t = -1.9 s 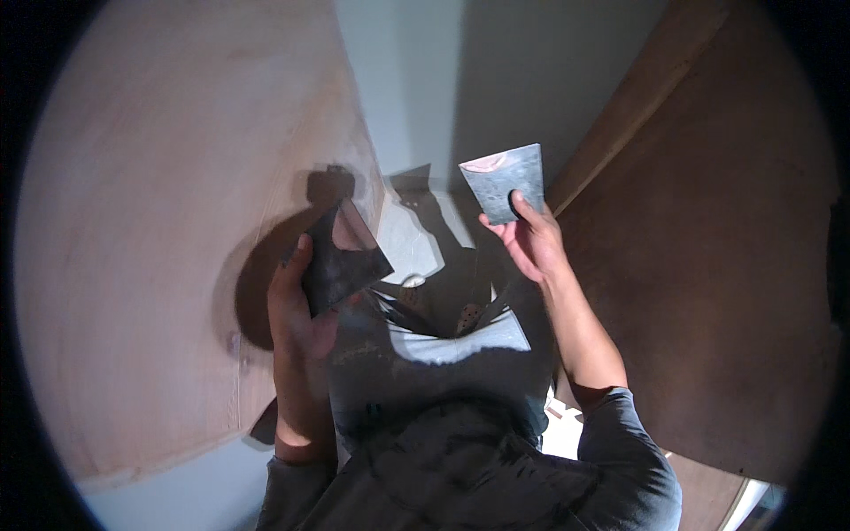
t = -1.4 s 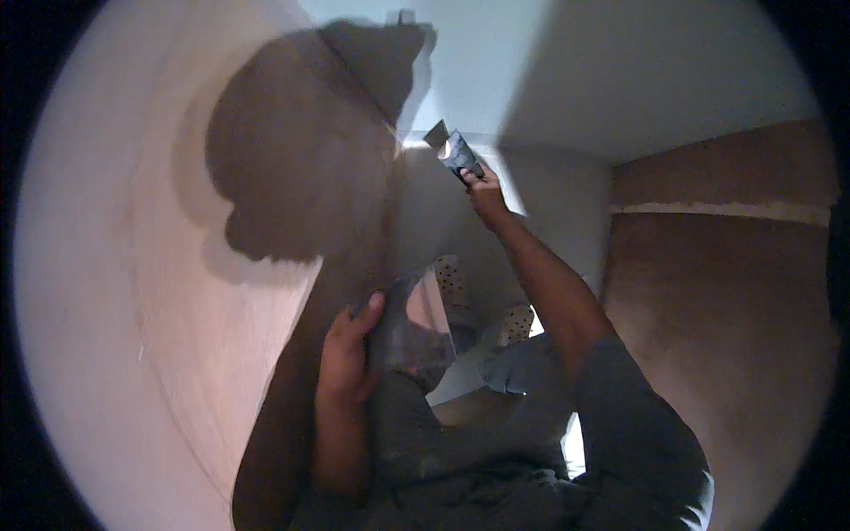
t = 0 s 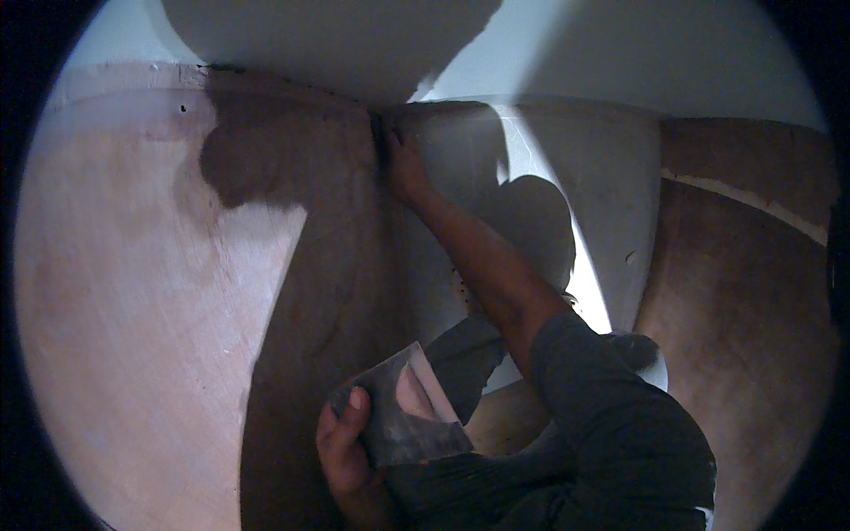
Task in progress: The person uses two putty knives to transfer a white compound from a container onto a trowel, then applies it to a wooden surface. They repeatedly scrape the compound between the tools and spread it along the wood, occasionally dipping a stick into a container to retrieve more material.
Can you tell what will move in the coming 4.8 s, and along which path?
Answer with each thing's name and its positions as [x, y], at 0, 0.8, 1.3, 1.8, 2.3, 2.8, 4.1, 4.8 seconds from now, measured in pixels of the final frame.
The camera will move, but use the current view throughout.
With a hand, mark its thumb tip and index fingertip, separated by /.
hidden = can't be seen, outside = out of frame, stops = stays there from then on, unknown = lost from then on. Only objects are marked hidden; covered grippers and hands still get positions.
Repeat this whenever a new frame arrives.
metal putty scraper: [402, 412] [392, 371] [467, 432] outside outside outside [395, 302] [387, 296]
metal putty scraper: [380, 141] [492, 151] outside outside outside outside [412, 91] [378, 122]
left hand: [351, 391]/[366, 382] [330, 371]/[349, 340] [366, 460]/[414, 399] outside outside outside [396, 325]/[393, 280] [377, 324]/[367, 297]
right hand: [385, 152]/[387, 118] [492, 168]/[488, 146] unknown

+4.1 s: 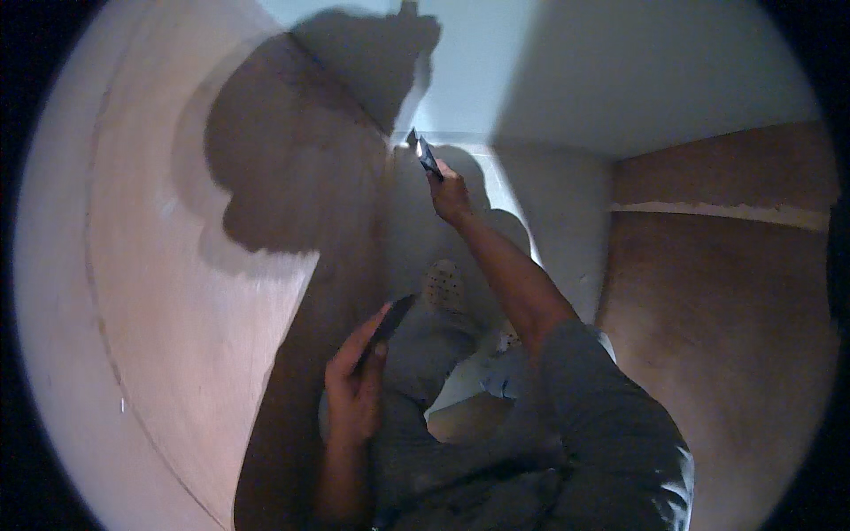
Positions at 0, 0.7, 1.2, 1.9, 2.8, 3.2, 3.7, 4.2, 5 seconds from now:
metal putty scraper: [385, 332] [377, 327] [375, 325] [359, 316] [423, 333] [463, 460] [479, 495] [444, 501] [420, 517]
metal putty scraper: [428, 157] [391, 175] [387, 170] [376, 184] [492, 155] [596, 295] [650, 399] [527, 517] [476, 504]
left hand: [382, 350]/[387, 315] [366, 347]/[360, 325] [367, 343]/[359, 321] [350, 332]/[343, 314] [420, 345]/[430, 315] [452, 476]/[452, 449] [458, 513]/[463, 483] [422, 507]/[432, 489] [410, 523]/[428, 502]
right hand: [433, 172]/[435, 158] [399, 179]/[401, 164] [395, 178]/[398, 158] [387, 192]/[384, 174] [495, 189]/[487, 162] [589, 332]/[582, 295] [633, 426]/[645, 388] [532, 511]/[556, 515] [504, 488]/[455, 529]

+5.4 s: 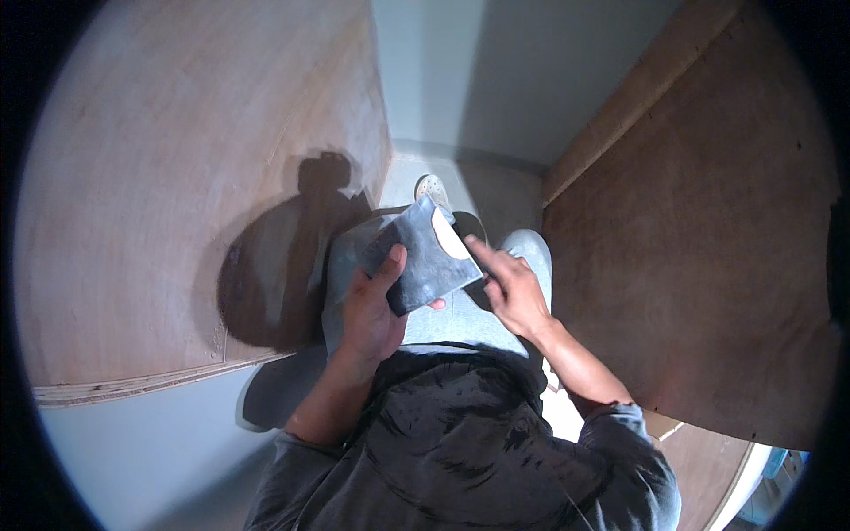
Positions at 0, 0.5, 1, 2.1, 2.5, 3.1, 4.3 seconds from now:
metal putty scraper: [422, 258] [411, 242] [431, 279] [399, 222] [369, 252] [375, 257] [378, 252]
metal putty scraper: [474, 268] [497, 265] [496, 281] [442, 228] [421, 80] [377, 14] [341, 106]
left hand: [395, 250]/[415, 232] [420, 265]/[413, 230] [439, 324]/[462, 296] [399, 244]/[405, 210] [377, 260]/[373, 250] [375, 261]/[374, 258] [379, 254]/[379, 247]
right hand: [487, 276]/[477, 240] [520, 260]/[487, 244] [516, 272]/[481, 252] [465, 228]/[442, 213] [420, 84]/[416, 86] [380, 22]/[381, 7] [347, 123]/[337, 82]

